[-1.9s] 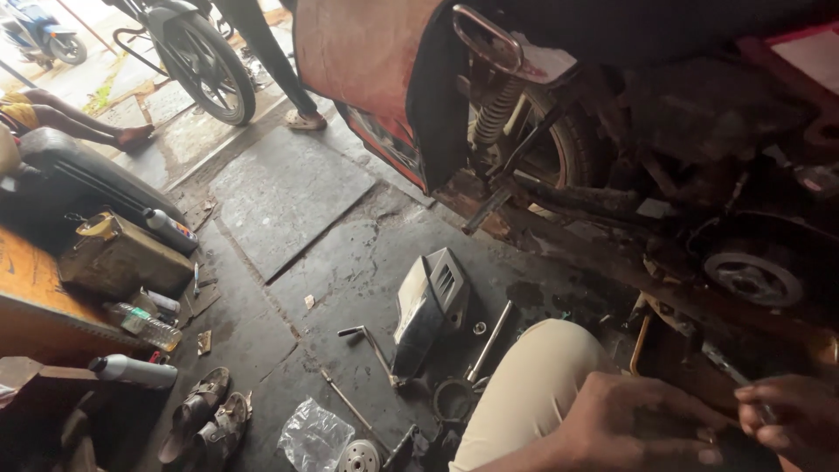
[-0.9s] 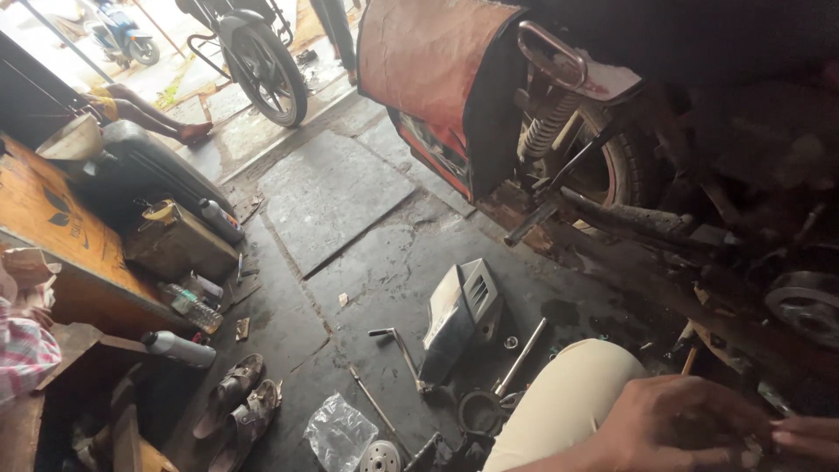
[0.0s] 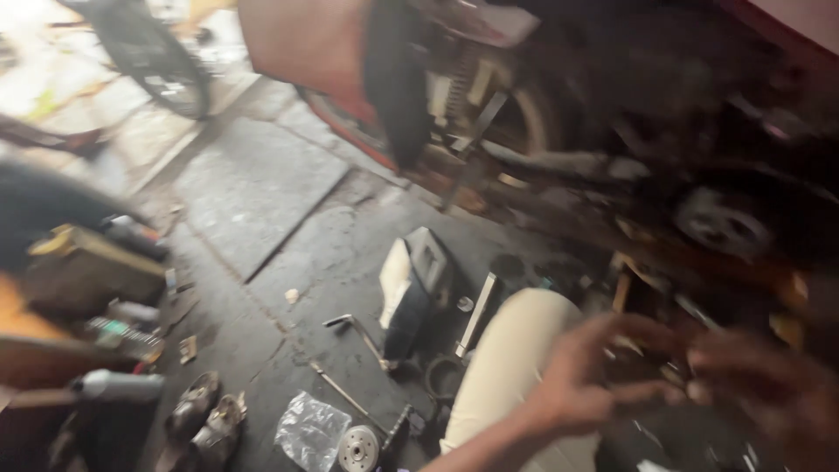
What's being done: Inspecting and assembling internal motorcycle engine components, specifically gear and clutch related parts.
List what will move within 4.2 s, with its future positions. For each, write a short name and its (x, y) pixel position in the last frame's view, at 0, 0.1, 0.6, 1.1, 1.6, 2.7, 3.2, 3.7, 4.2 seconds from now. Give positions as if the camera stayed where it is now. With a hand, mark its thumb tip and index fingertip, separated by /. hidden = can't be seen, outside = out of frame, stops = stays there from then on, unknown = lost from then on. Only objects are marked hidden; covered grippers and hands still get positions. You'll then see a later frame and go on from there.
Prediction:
small shiny metal bearing: hidden hidden (665, 392) (670, 394) (662, 375) hidden hidden hidden hidden
small metal ring nut: hidden hidden (736, 375) hidden hidden (770, 311) (772, 311) hidden hidden
left hand: (668, 396)/(659, 342) (665, 396)/(660, 342) (657, 393)/(659, 354) (670, 398)/(666, 365) (666, 379)/(662, 353) (711, 257)/(686, 242) (718, 251)/(705, 234) (695, 254)/(694, 238) (707, 263)/(688, 257)
right hand: (700, 395)/(693, 366) (711, 384)/(714, 352) (742, 389)/(746, 360) (756, 369)/(761, 350) (788, 323)/(768, 315) (794, 317)/(773, 312) (796, 317)/(775, 314) (802, 309)/(791, 309) (784, 300)/(781, 296)

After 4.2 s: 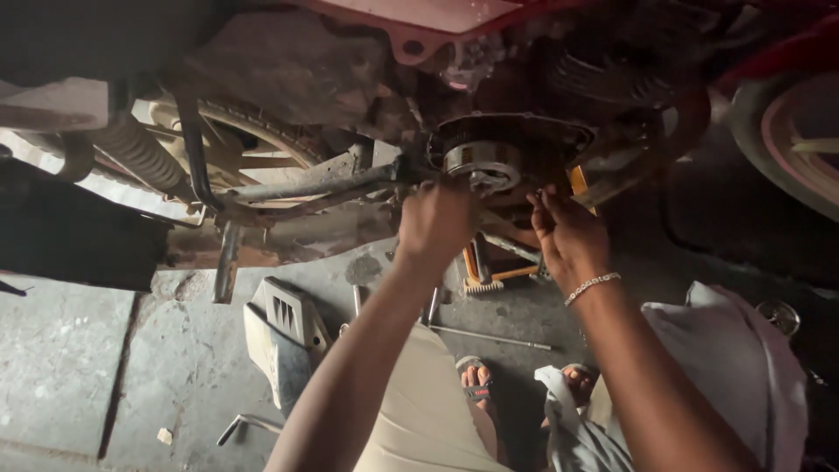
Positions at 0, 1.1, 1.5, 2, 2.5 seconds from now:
left hand: (477, 200)/(463, 201) (503, 269)/(499, 264) (509, 270)/(499, 263) (510, 274)/(498, 261) (508, 267)/(500, 257)
right hand: (548, 191)/(545, 187) (535, 178)/(535, 171) (538, 174)/(537, 169) (529, 173)/(533, 168) (542, 171)/(535, 172)

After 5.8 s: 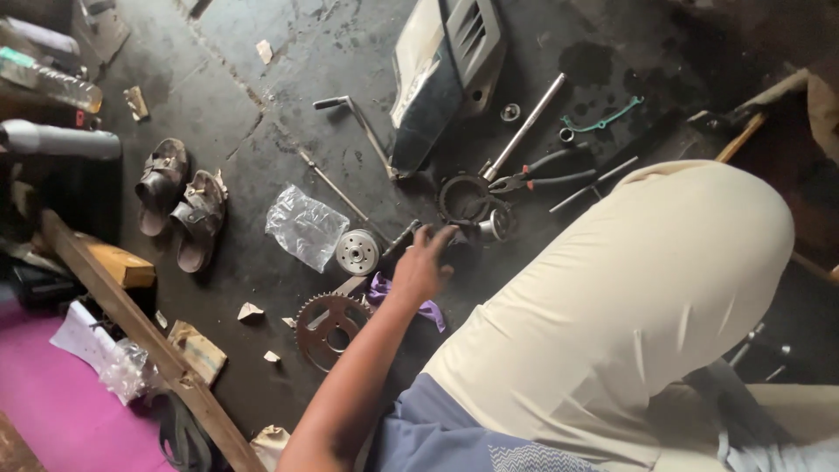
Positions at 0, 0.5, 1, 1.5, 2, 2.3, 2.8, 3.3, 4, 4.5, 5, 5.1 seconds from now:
round silver flanged rotor: (494, 224) (494, 224) (495, 217) (814, 190) outside outside outside outside outside outside outside outside
left hand: (446, 268)/(448, 234) (481, 255)/(473, 241) (494, 234)/(490, 209) (820, 224)/outside outside outside outside outside outside outside outside outside

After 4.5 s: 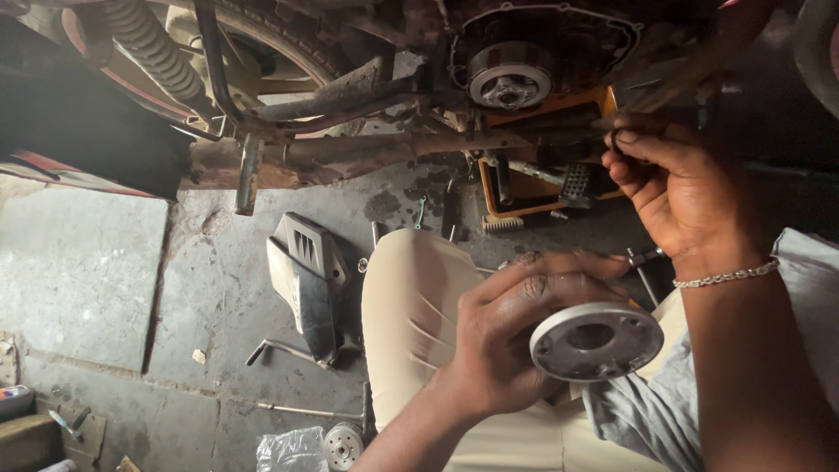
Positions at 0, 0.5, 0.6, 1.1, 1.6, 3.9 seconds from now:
round silver flanged rotor: (595, 341) (593, 328) (593, 329) (589, 313) (586, 305) hidden
left hand: (620, 353)/(609, 306) (606, 349)/(590, 286) (599, 349)/(587, 287) (576, 343)/(577, 290) (581, 339)/(576, 296) (369, 364)/(367, 357)
right hand: (626, 138)/(625, 129) (628, 137)/(625, 128) (628, 137)/(626, 127) (622, 142)/(614, 127) (629, 142)/(617, 140) (593, 140)/(597, 131)

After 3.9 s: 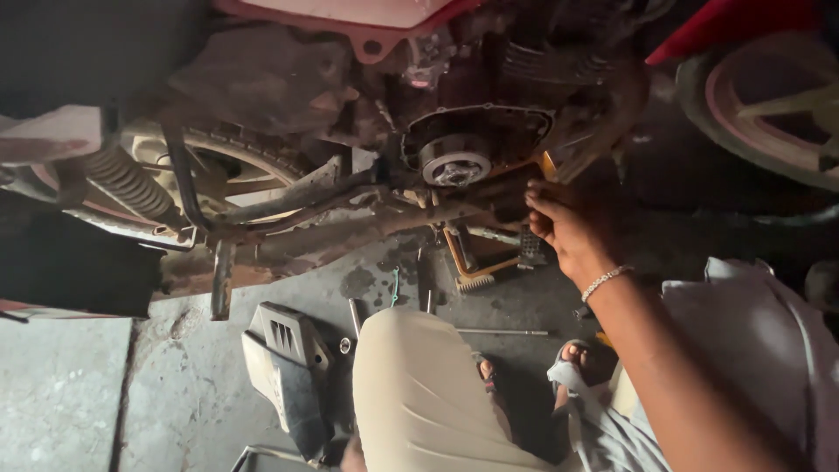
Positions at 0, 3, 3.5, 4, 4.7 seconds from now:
dark cloth rag: hidden (406, 451) (407, 456) (279, 382) (405, 322)
left hand: (362, 443)/(359, 435) (384, 425)/(379, 404) (395, 457)/(385, 458) (254, 386)/(267, 348) (391, 310)/(396, 271)

